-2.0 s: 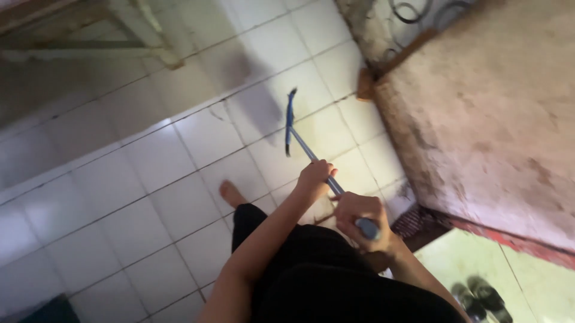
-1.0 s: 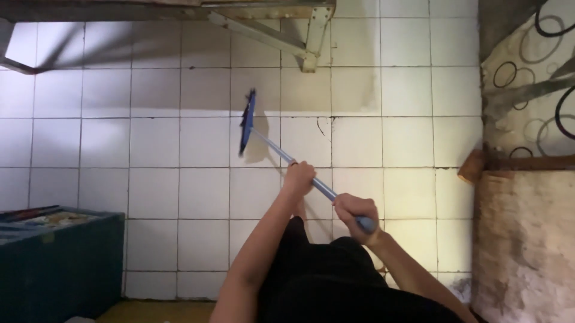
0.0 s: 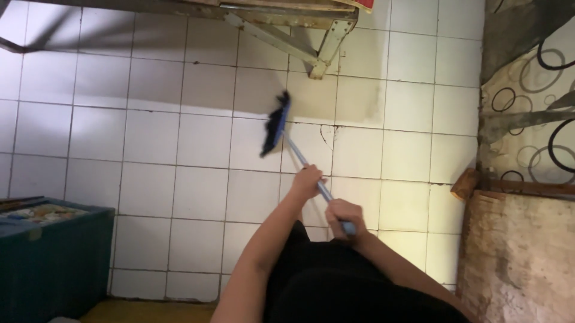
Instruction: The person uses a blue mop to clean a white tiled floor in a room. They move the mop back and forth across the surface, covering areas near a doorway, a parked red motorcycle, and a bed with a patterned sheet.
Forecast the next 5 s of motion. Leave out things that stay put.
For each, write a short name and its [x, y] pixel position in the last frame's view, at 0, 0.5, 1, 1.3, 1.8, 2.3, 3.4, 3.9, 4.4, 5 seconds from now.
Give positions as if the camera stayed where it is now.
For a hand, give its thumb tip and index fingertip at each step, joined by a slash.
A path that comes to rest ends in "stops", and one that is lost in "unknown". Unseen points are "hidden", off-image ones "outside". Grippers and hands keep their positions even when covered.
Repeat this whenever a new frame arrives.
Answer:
blue long-handled mop with black bristles: [301, 159] [321, 149] [353, 139] [339, 122] [404, 124] [396, 85] [446, 66] [468, 41] [484, 43] [463, 39]
left hand: [326, 181]/[321, 179] [338, 174]/[337, 175] [368, 167]/[365, 170] [357, 153]/[352, 153] [395, 161]/[397, 164] [387, 129]/[380, 129] [417, 116]/[410, 116] [431, 95]/[424, 93] [450, 88]/[441, 86] [431, 88]/[426, 88]
right hand: [325, 208]/[335, 226] [343, 179]/[354, 203] [371, 178]/[374, 195] [381, 163]/[381, 180] [419, 138]/[420, 159] [425, 119]/[421, 133] [476, 53]/[464, 71] [496, 19]/[487, 36] outside/[483, 16] [479, 3]/[473, 24]

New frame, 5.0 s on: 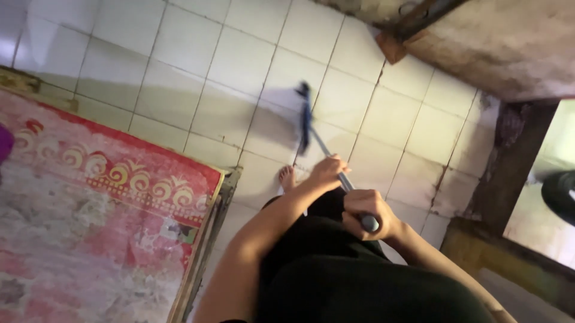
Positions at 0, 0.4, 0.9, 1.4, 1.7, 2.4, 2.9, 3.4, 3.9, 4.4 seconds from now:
blue long-handled mop with black bristles: [326, 152] [316, 129] [270, 116] [291, 62] [285, 72] [230, 84] [261, 28] [191, 78] outside [152, 17]
left hand: [348, 167]/[344, 169] [347, 147]/[341, 150] [306, 127]/[301, 132] [329, 77]/[323, 86] [321, 77]/[323, 80] [279, 94]/[272, 90] [304, 35]/[303, 47] [239, 74]/[237, 82] [213, 13]/[211, 27] [216, 30]/[215, 47]
right hand: [340, 212]/[358, 221] [352, 212]/[370, 221] [321, 156]/[327, 161] [355, 89]/[367, 101] [352, 74]/[355, 83] [293, 60]/[311, 66] [303, 21]/[330, 30] [226, 45]/[246, 51] outside/[192, 1] outside/[173, 10]

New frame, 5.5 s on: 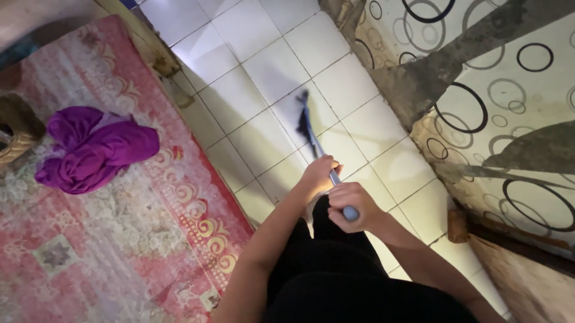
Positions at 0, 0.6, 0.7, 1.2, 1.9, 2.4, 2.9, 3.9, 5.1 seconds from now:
blue long-handled mop with black bristles: [319, 152] [265, 146] [279, 138] [288, 93] [298, 56] [248, 101] [270, 45] [252, 26] outside
left hand: [342, 168]/[335, 177] [298, 151]/[299, 154] [311, 148]/[312, 149] [327, 104]/[325, 112] [334, 74]/[333, 81] [286, 103]/[286, 107] [310, 58]/[309, 65] [296, 53]/[294, 57] [284, 42]/[281, 51]
right hand: [328, 207]/[346, 217] [307, 159]/[321, 172] [320, 155]/[335, 167] [334, 98]/[355, 117] [330, 55]/[342, 65] [290, 78]/[305, 87] [301, 23]/[320, 37] outside/[307, 8] outside/[255, 7]

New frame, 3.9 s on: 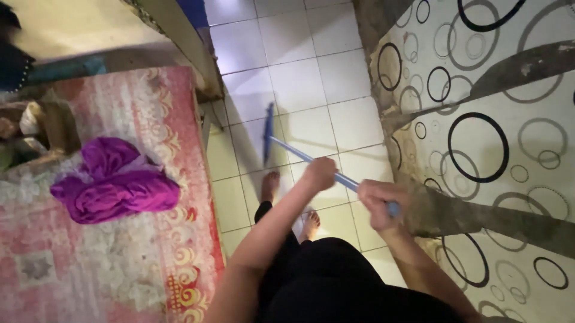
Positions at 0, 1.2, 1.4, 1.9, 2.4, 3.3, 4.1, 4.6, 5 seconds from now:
blue long-handled mop with black bristles: [306, 158] [316, 125] [332, 128] [314, 129] [299, 115] [255, 105] [258, 86] [310, 66] [300, 42]
left hand: [335, 174]/[331, 175] [327, 158]/[322, 161] [339, 165]/[335, 166] [324, 169]/[317, 173] [322, 157]/[312, 159] [284, 136]/[280, 138] [298, 117]/[294, 116] [334, 104]/[326, 112] [318, 89]/[318, 91]
right hand: [361, 194]/[364, 209] [319, 154]/[317, 171] [332, 154]/[326, 172] [322, 159]/[319, 178] [328, 152]/[323, 169] [298, 132]/[293, 144] [300, 105]/[299, 121] [329, 79]/[325, 92] [343, 55]/[339, 63]

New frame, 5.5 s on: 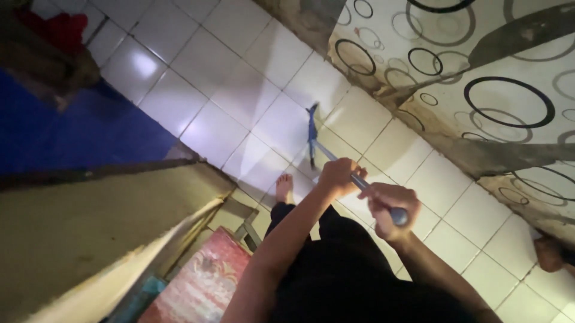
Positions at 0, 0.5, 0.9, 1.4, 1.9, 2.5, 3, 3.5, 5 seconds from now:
blue long-handled mop with black bristles: [331, 157] [270, 167] [312, 151] [255, 151] [308, 137] [311, 138] [328, 153] [277, 82] [251, 29]
left hand: [363, 171]/[357, 179] [304, 186]/[300, 188] [337, 171]/[329, 178] [282, 163]/[277, 166] [328, 161]/[321, 163] [336, 164]/[327, 168] [344, 176]/[336, 179] [303, 116]/[300, 116] [285, 56]/[281, 65]
right hand: [369, 198]/[375, 212] [311, 204]/[312, 212] [330, 210]/[329, 222] [292, 190]/[291, 197] [319, 181]/[316, 188] [323, 192]/[323, 208] [307, 185]/[309, 202] [303, 110]/[310, 128] [275, 42]/[289, 48]

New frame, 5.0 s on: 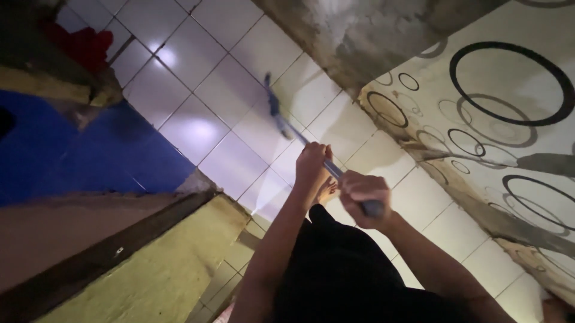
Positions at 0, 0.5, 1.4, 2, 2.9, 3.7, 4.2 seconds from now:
blue long-handled mop with black bristles: [305, 141] [285, 149] [242, 122] [250, 121] [261, 117] [265, 133] [278, 156]
left hand: [330, 151]/[325, 158] [319, 157]/[315, 163] [280, 139]/[276, 145] [285, 148]/[280, 150] [291, 150]/[285, 153] [298, 169]/[290, 172] [306, 187]/[301, 188]
right hand: [339, 196]/[354, 207] [316, 198]/[333, 210] [252, 166]/[253, 179] [240, 163]/[243, 179] [246, 160]/[244, 185] [259, 197]/[261, 224] [259, 216]/[265, 232]

